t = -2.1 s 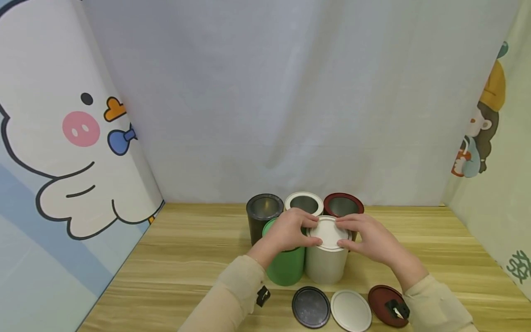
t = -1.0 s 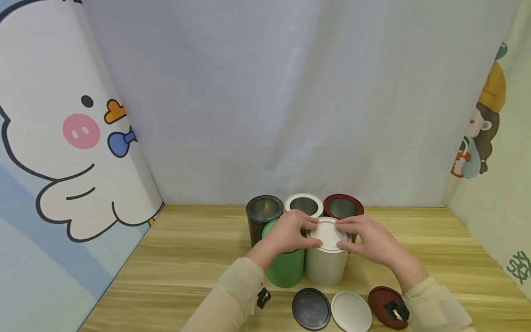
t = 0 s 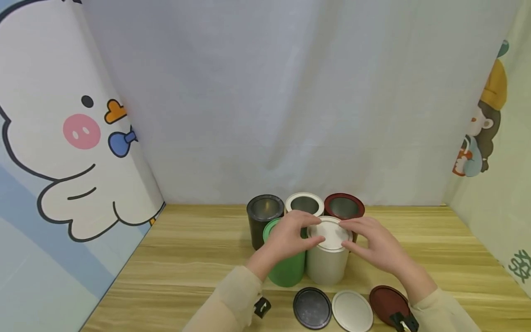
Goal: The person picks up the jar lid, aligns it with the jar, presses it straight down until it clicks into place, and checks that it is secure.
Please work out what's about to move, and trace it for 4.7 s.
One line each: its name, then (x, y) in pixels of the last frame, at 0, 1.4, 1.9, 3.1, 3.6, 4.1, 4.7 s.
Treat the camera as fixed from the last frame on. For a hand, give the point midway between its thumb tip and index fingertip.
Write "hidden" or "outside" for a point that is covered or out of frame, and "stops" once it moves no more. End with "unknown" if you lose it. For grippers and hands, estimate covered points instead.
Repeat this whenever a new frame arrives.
left hand: (316, 227) (303, 253) (297, 274) (294, 297) stops
right hand: (333, 230) (332, 255) (325, 272) (318, 295) unknown

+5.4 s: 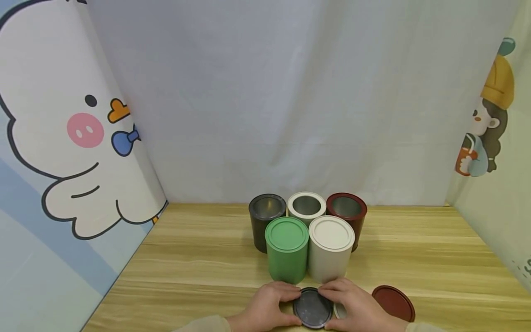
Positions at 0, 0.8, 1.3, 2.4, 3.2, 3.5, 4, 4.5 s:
black round jar lid: (313, 307) (312, 300) (312, 292) (308, 267) (292, 248) (287, 239) (281, 233) (276, 222)
left hand: (298, 298) (296, 291) (295, 284) (290, 262) (277, 244) (273, 236) (268, 230) (264, 220)
right hand: (313, 299) (314, 292) (313, 285) (311, 260) (296, 242) (293, 235) (288, 227) (283, 218)

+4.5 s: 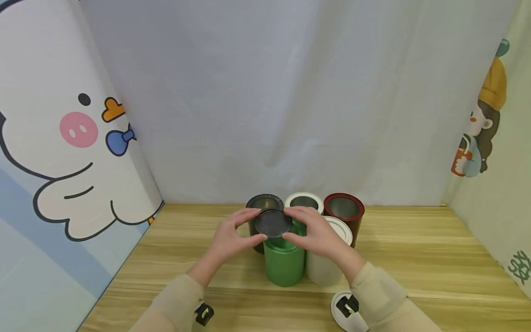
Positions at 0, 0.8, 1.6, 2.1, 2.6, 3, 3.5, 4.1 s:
black round jar lid: (273, 223) (265, 207) stops
left hand: (261, 220) (253, 205) stops
right hand: (280, 219) (271, 204) stops

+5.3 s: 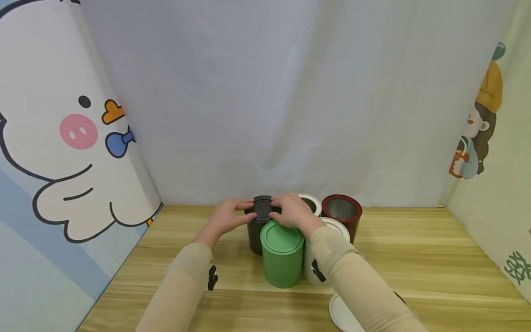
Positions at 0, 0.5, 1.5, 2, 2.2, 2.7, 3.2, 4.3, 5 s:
left hand: (254, 206) (253, 206) (250, 207) (256, 212) (259, 216) (269, 227) (284, 240) (321, 274) (329, 293)
right hand: (266, 206) (266, 207) (268, 211) (277, 218) (283, 222) (297, 235) (308, 244) (342, 266) (347, 291)

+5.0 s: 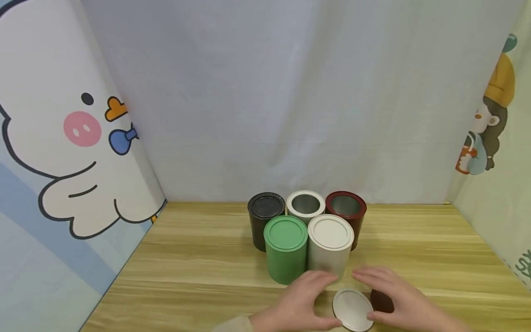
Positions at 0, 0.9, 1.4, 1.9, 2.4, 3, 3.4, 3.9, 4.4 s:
white round jar lid: (353, 310) (353, 310) (353, 310) (353, 311) (350, 312) (347, 311) (346, 312) (346, 305) (349, 288)
left hand: (333, 290) (333, 299) (332, 303) (331, 306) (330, 302) (330, 301) (328, 300) (327, 292) (328, 277)
right hand: (350, 288) (350, 299) (350, 300) (348, 301) (346, 301) (345, 302) (344, 302) (345, 295) (349, 281)

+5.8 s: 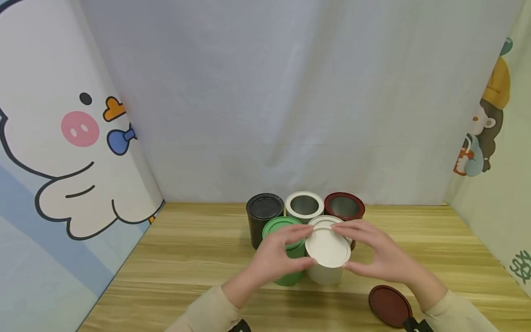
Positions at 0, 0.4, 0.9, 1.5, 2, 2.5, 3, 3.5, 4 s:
white round jar lid: (328, 247) (320, 236) (315, 221) (308, 205) (305, 198) (304, 199) (304, 201) stops
left hand: (308, 239) (302, 231) (298, 218) (293, 203) (291, 197) (291, 197) stops
right hand: (330, 243) (324, 233) (318, 218) (313, 203) (311, 197) (309, 197) stops

